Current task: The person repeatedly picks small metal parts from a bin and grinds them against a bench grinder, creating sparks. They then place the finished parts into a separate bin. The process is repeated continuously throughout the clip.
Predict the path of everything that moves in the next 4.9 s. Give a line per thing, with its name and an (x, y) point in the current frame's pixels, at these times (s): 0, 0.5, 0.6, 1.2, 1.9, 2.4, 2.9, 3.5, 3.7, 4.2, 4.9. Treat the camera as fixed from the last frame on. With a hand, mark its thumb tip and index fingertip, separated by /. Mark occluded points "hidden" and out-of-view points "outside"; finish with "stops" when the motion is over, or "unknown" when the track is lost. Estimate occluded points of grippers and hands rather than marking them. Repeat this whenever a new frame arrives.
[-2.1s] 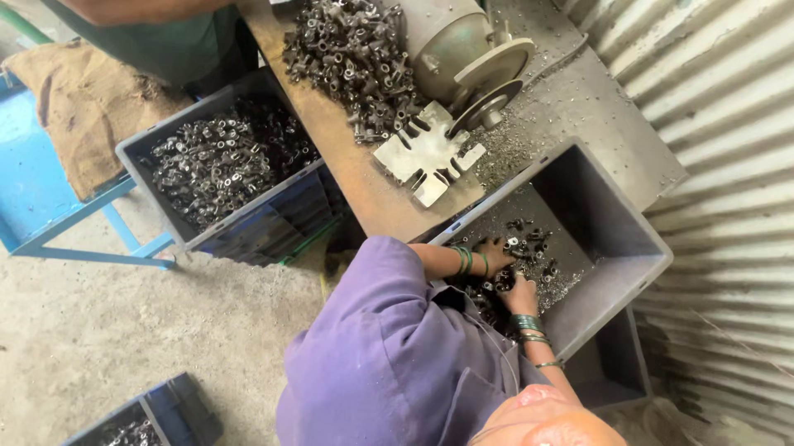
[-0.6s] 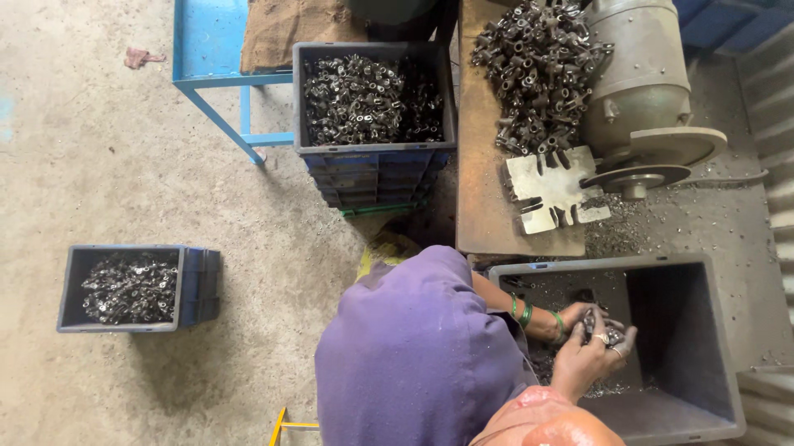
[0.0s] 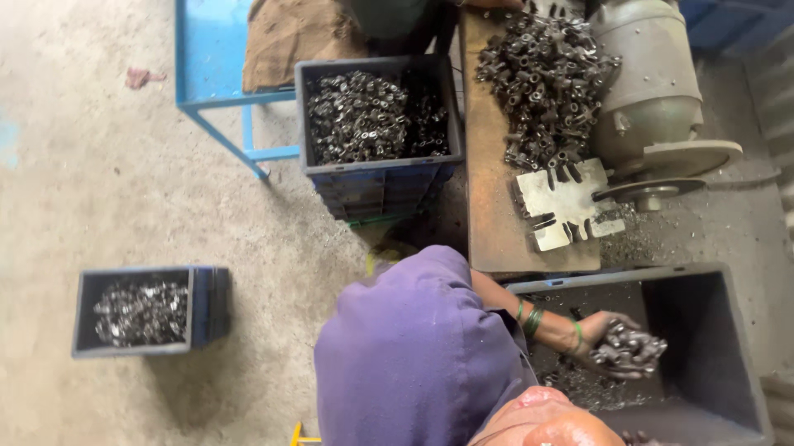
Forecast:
handful of small metal parts: (628, 349) (503, 251) (485, 230) (465, 201) (453, 185) (454, 189) (453, 197) stops
small metal rocker part: hidden (569, 291) (565, 272) (580, 257) (586, 257) (573, 212) hidden hidden hidden hidden hidden
small metal rocker part: hidden hidden hidden hidden hidden hidden hidden (564, 254) (573, 258) (590, 250) (578, 258)
left hand: (649, 325)/(666, 345) (525, 225)/(538, 249) (502, 206)/(515, 231) (480, 180)/(494, 211) (467, 163)/(483, 192) (471, 168)/(485, 200) (475, 178)/(483, 199) (469, 172)/(479, 187) (467, 171)/(479, 186) stops
right hand: (672, 409)/(684, 414) (565, 296)/(575, 295) (561, 266)/(571, 270) (571, 253)/(576, 268) (579, 250)/(581, 272) (564, 218)/(567, 221) (481, 198)/(488, 192) (551, 240)/(577, 260) (564, 256)/(570, 267) (580, 247)/(586, 261) (576, 253)/(582, 261)

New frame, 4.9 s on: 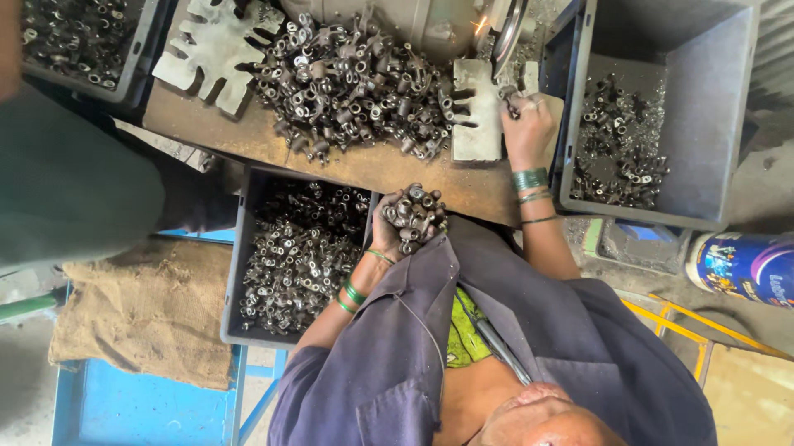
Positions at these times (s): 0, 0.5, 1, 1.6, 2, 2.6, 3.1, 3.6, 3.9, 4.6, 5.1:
handful of small metal parts: (416, 216) (421, 212) (418, 212) (417, 217) (420, 219) (427, 222) (432, 227) (429, 221) stops
small metal rocker part: hidden hidden (490, 149) (504, 101) (509, 88) (506, 82) (497, 97) hidden hidden hidden hidden
small metal rocker part: hidden hidden hidden hidden hidden hidden hidden hidden hidden (508, 115) (517, 94)
left hand: (399, 191)/(418, 185) (407, 184)/(433, 183) (405, 184)/(429, 176) (405, 190)/(424, 189) (407, 191)/(425, 191) (416, 191)/(430, 193) (421, 196)/(439, 198) (419, 186)/(448, 187) (414, 187)/(439, 190) stops
right hand: (503, 102)/(514, 99) (435, 198)/(423, 179) (486, 153)/(483, 147) (495, 107)/(510, 107) (502, 95)/(517, 97) (499, 90)/(515, 90) (494, 105)/(503, 101) (439, 207)/(429, 190) (426, 220)/(415, 200) (493, 123)/(509, 103) (493, 102)/(525, 94)

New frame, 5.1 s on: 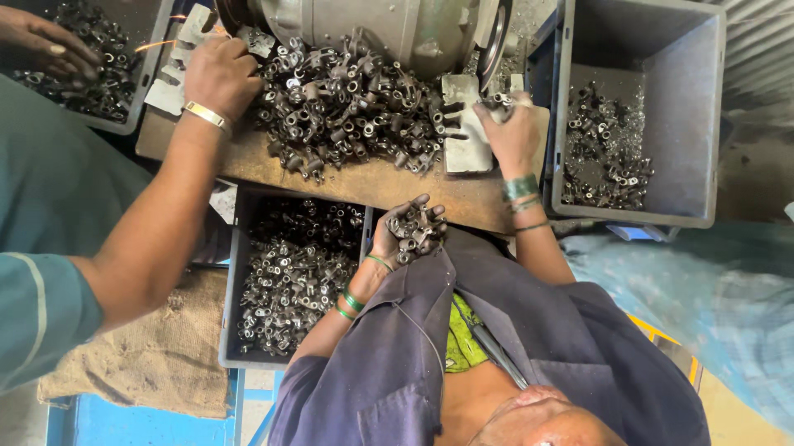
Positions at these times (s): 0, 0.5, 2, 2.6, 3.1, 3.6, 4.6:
small metal rocker part: (499, 103) (488, 125) (488, 93) hidden hidden hidden hidden
small metal rocker part: hidden hidden hidden hidden (420, 210) (495, 117) (497, 98)
left hand: (407, 202)/(427, 196) (406, 204)/(426, 198) (409, 206)/(425, 198) (402, 192)/(424, 173) (405, 198)/(432, 185) (407, 204)/(423, 193) (409, 212)/(429, 196)
right hand: (476, 111)/(506, 102) (478, 133)/(494, 125) (485, 102)/(498, 100) (434, 188)/(428, 167) (424, 216)/(418, 199) (492, 121)/(502, 111) (488, 103)/(505, 102)

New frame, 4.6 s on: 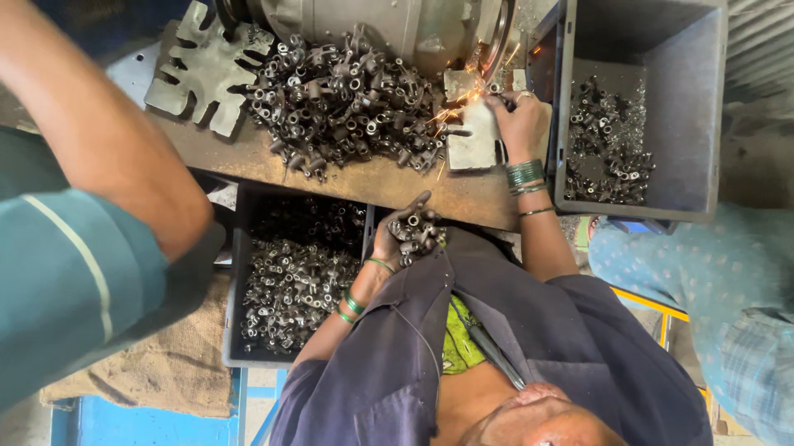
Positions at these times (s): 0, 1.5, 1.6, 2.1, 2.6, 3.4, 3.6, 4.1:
handful of small metal parts: (417, 234) (420, 313) (419, 305) (402, 273) (405, 266) (426, 237) (431, 234) (439, 226)
small metal rocker part: hidden (429, 276) (442, 220) (502, 89) (497, 83) hidden hidden hidden
small metal rocker part: hidden hidden hidden hidden hidden (425, 216) (442, 205) (488, 110)
left hand: (408, 210)/(428, 193) (411, 279)/(431, 283) (403, 275)/(425, 275) (370, 243)/(397, 259) (367, 237)/(398, 248) (412, 198)/(435, 205) (415, 190)/(444, 202) (438, 210)/(446, 198)
right hand: (487, 99)/(504, 97) (435, 281)/(427, 268) (445, 222)/(442, 213) (488, 90)/(510, 88) (486, 84)/(505, 84) (425, 229)/(417, 207) (438, 216)/(435, 201) (475, 120)/(497, 103)

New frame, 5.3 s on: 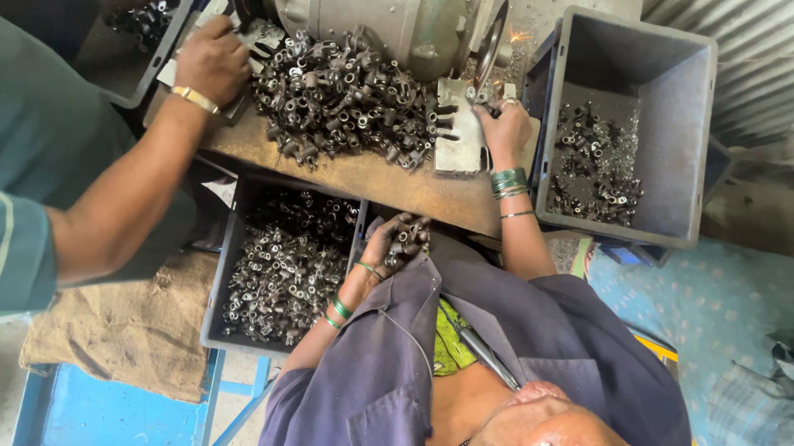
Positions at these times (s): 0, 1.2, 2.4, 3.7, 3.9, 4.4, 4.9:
handful of small metal parts: (407, 240) (428, 242) (399, 231) (425, 240) (420, 236) (399, 259) (391, 249)
small metal rocker part: hidden hidden hidden hidden hidden (456, 208) (489, 132)
left hand: (405, 223)/(411, 218) (431, 218)/(443, 218) (401, 219)/(406, 196) (425, 244)/(429, 220) (433, 245)/(427, 211) (398, 238)/(407, 229) (391, 243)/(390, 220)
right hand: (473, 105)/(491, 104) (445, 235)/(433, 213) (479, 106)/(497, 104) (427, 228)/(424, 213) (439, 248)/(431, 232) (467, 211)/(464, 206) (486, 138)/(496, 131)

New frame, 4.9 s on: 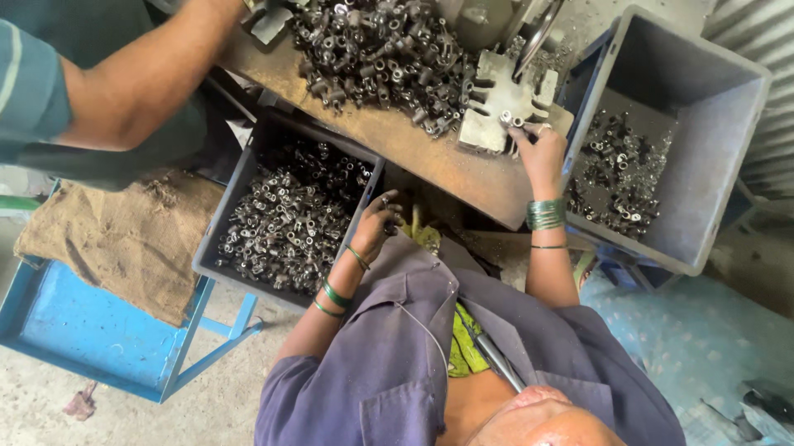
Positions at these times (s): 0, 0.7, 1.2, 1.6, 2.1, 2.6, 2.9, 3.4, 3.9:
small metal rocker part: (516, 123) (519, 108) (523, 91) (519, 97) (430, 132) hidden hidden hidden hidden
small metal rocker part: hidden (405, 206) (403, 198) (401, 188) (415, 199) (414, 212) (457, 206) (578, 134) hidden
left hand: (394, 214)/(397, 192) (417, 216)/(417, 195) (415, 209)/(415, 189) (412, 201)/(413, 180) (424, 213)/(426, 193) (405, 222)/(410, 200) (366, 238)/(330, 215) (329, 249)/(315, 215) (327, 244)/(311, 214)
right hand: (511, 128)/(523, 123) (513, 115)/(525, 119) (515, 99)/(530, 102) (512, 106)/(525, 112) (442, 145)/(454, 135) (405, 220)/(397, 196) (455, 210)/(453, 203) (565, 129)/(577, 116) (416, 96)/(422, 85)

